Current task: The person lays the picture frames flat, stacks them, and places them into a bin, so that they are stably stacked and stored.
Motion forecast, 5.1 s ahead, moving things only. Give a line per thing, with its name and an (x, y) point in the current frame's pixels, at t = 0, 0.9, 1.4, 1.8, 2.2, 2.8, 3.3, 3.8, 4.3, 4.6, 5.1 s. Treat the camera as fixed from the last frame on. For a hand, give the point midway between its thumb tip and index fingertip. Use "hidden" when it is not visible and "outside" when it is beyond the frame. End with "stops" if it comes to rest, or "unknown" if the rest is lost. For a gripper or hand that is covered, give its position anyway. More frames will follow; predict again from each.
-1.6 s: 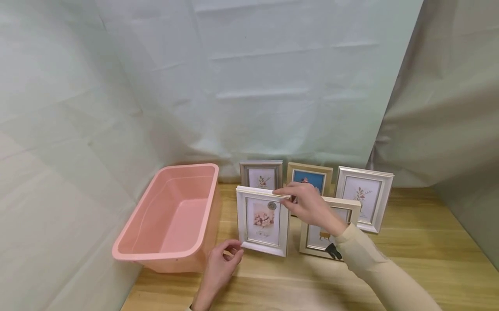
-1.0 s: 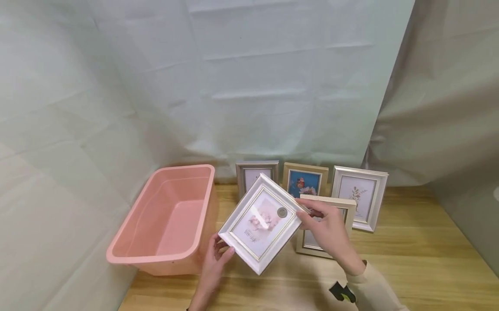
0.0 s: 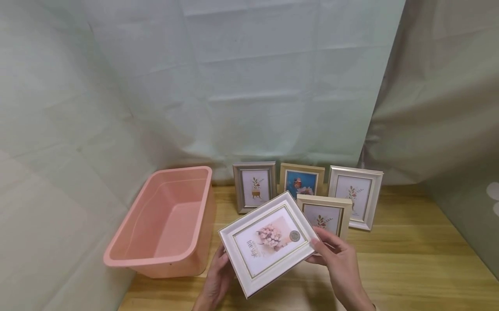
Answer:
white picture frame with pink bouquet print: (269, 243) (279, 245) (273, 245) (271, 249) (266, 255) (260, 256) stops
right hand: (303, 235) (309, 244) (302, 250) (293, 256) (288, 263) (278, 267) (274, 267) (274, 266) (276, 268) stops

